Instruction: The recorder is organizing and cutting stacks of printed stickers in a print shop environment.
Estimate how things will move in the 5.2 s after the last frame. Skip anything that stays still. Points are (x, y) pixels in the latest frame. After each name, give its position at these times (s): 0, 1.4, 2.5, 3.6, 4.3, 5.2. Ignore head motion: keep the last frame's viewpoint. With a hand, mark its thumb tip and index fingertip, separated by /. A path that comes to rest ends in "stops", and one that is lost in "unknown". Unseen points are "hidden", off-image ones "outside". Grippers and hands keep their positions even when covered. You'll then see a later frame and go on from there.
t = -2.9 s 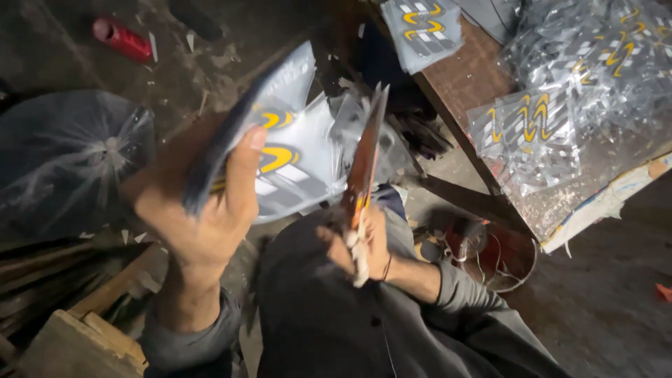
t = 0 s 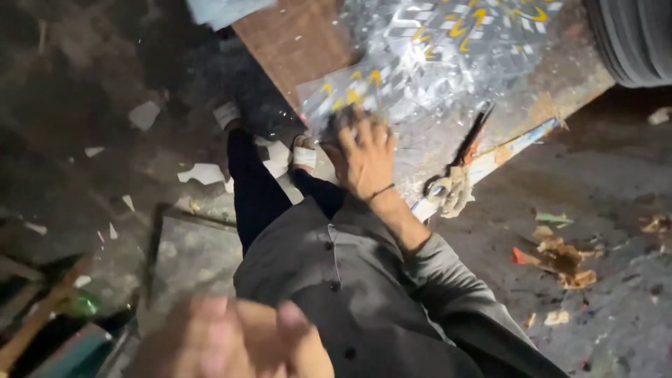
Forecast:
stack of grey and yellow printed stickers: hidden (248, 201) (237, 185) (237, 189) (253, 169) (238, 176)
loose heap of clear printed stickers: (446, 53) (446, 53) (446, 53) (446, 53) (446, 53) outside
left hand: (275, 308)/(284, 318) (218, 178)/(258, 161) (210, 180)/(257, 140) (216, 195)/(248, 126) (231, 163)/(261, 124) (219, 165)/(240, 125)
right hand: (329, 149)/(341, 118) (319, 158)/(310, 140) (297, 225)/(311, 199) (299, 171)/(324, 114) (285, 212)/(285, 200) (380, 39)/outside

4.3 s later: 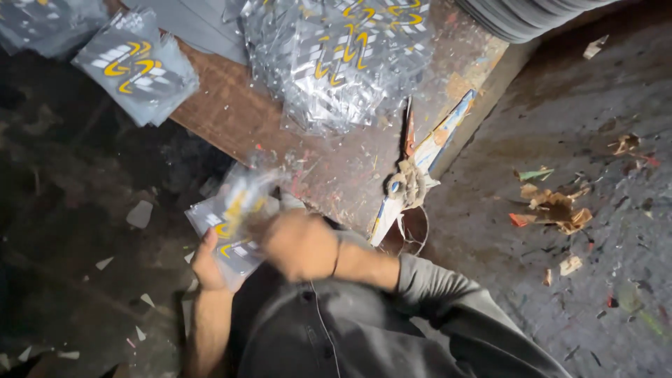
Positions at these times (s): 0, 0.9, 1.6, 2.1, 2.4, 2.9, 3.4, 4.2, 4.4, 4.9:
stack of grey and yellow printed stickers: (233, 229) (223, 239) (220, 238) (209, 258) (222, 239) (249, 243) (239, 238) (233, 244) (227, 247) (242, 237)
loose heap of clear printed stickers: (341, 58) (323, 36) (309, 110) (314, 94) (325, 121) (322, 123) (311, 132) stops
left hand: (210, 230)/(231, 188) (202, 235)/(213, 195) (200, 234)/(204, 201) (190, 253)/(194, 217) (203, 235)/(210, 197) (231, 239)/(246, 187) (215, 246)/(239, 189) (203, 251)/(231, 186) (201, 250)/(219, 188) (220, 242)/(235, 190)
right hand: (271, 257)/(268, 246) (314, 87)/(326, 36) (322, 212)/(287, 177) (247, 126)/(236, 104) (352, 144)/(347, 134) (338, 139)/(348, 120) (294, 266)/(279, 260) (306, 265)/(299, 248) (281, 252)/(276, 245) (279, 286)/(260, 267)

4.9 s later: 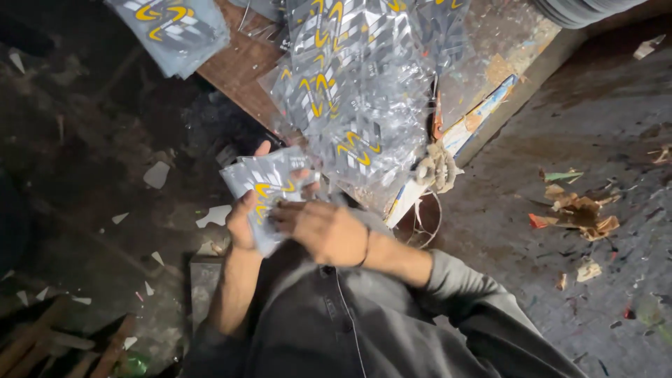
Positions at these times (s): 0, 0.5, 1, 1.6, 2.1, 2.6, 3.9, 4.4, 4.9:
stack of grey and yellow printed stickers: (268, 194) (258, 198) (276, 217) (282, 201) (249, 216) (262, 210) (245, 222) (247, 218) (253, 215)
left hand: (248, 195)/(265, 146) (240, 211)/(250, 144) (260, 229)/(287, 153) (242, 194)/(283, 151) (217, 210)/(243, 157) (234, 211)/(265, 155) (222, 229)/(245, 163) (219, 217)/(245, 159) (223, 213)/(251, 154)
right hand: (300, 247)/(283, 226) (330, 199)/(335, 171) (321, 177)/(310, 153) (316, 242)/(313, 227) (325, 141)/(320, 127) (295, 235)/(299, 200) (272, 193)/(277, 133) (369, 112)/(371, 94) (425, 135)/(409, 131)

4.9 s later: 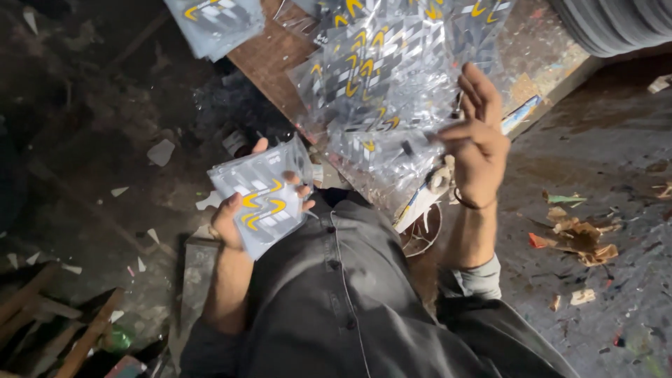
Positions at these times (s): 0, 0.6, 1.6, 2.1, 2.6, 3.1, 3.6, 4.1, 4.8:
large scissors with cloth-wrapped handles: (443, 173) (443, 173) (443, 173) (443, 173) (443, 173) (443, 173) (461, 146) (460, 157) (348, 218)
stack of grey and yellow printed stickers: (262, 202) (279, 203) (276, 201) (291, 197) (274, 196) (279, 201) (283, 182) (260, 162) (234, 123)
left hand: (235, 197)/(266, 140) (241, 193)/(290, 144) (246, 195)/(284, 145) (287, 210)/(298, 144) (242, 206)/(283, 142) (262, 218)/(292, 149) (289, 216)/(306, 174) (280, 197)/(276, 182) (277, 142)/(271, 120)
right hand: (446, 138)/(432, 132) (314, 248)/(298, 161) (399, 139)/(411, 115) (343, 202)/(328, 196) (295, 225)/(313, 175) (315, 247)/(312, 157) (444, 173)/(461, 171) (449, 180)/(452, 184) (356, 244)/(321, 238)

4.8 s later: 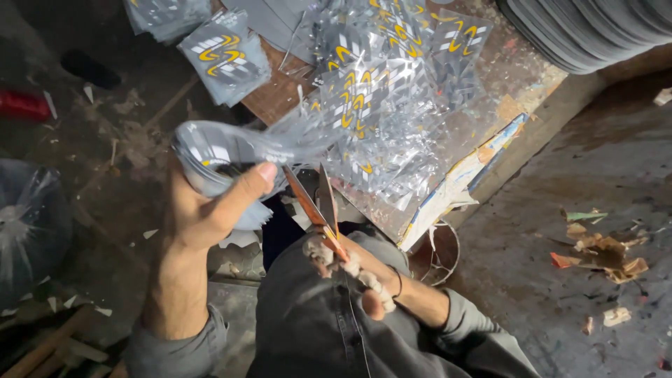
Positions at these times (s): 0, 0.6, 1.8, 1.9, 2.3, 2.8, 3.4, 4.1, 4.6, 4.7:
large scissors with cloth-wrapped handles: (330, 233) (304, 248) (301, 235) (278, 243) (268, 180) (207, 247) (168, 246) (205, 231) (246, 225) (257, 223)
stack of grey and yellow printed stickers: (231, 158) (220, 219) (183, 229) (186, 233) (119, 233) (79, 189) (58, 217) (41, 224) (44, 232) (43, 236)
left hand: (266, 171)/(261, 154) (259, 237)/(257, 223) (205, 238)/(212, 227) (202, 240)/(211, 226) (135, 244)/(150, 225) (61, 185)/(42, 181) (44, 215)/(48, 192) (75, 255)/(48, 222) (74, 270)/(39, 226) (72, 267)/(34, 224)
right hand: (348, 263)/(320, 262) (331, 320)/(290, 244) (297, 260)/(304, 242) (275, 283)/(261, 247) (257, 233)/(256, 215) (241, 294)/(222, 256) (198, 308)/(164, 228) (202, 230)/(202, 196) (233, 224)/(231, 188) (241, 224)/(238, 189)

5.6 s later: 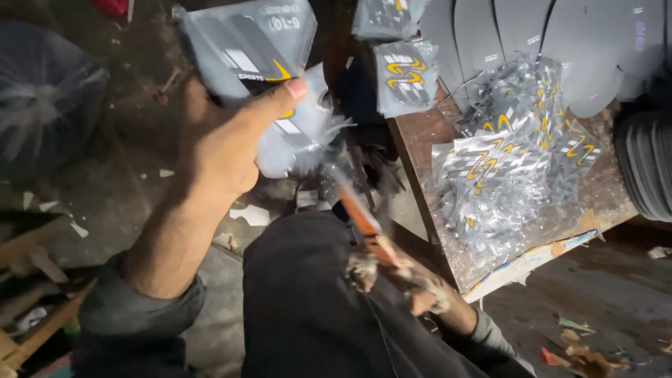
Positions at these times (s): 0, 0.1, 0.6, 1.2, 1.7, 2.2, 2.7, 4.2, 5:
large scissors with cloth-wrapped handles: (376, 239) (355, 236) (344, 214) (344, 240) (407, 209) (489, 271) (528, 281) (570, 238) (570, 238)
stack of grey and yellow printed stickers: (268, 89) (278, 87) (286, 121) (287, 138) (296, 111) (431, 49) (403, 53) (466, 78) (466, 78)
single clear sticker with yellow logo: hidden hidden hidden hidden hidden hidden hidden (508, 187) (427, 227)
left hand: (298, 91)/(284, 74) (305, 84)/(286, 67) (298, 122)/(275, 100) (313, 152)/(304, 131) (300, 113)/(290, 99) (406, 52)/(396, 34) (368, 30)/(335, 35) (422, 193)/(412, 177) (407, 198)/(421, 202)
right hand: (421, 301)/(395, 265) (377, 264)/(342, 249) (332, 286)/(330, 204) (318, 253)/(343, 237) (366, 233)/(376, 226) (450, 271)/(447, 281) (505, 272)/(506, 276) (504, 215)/(508, 212) (472, 237)/(479, 223)

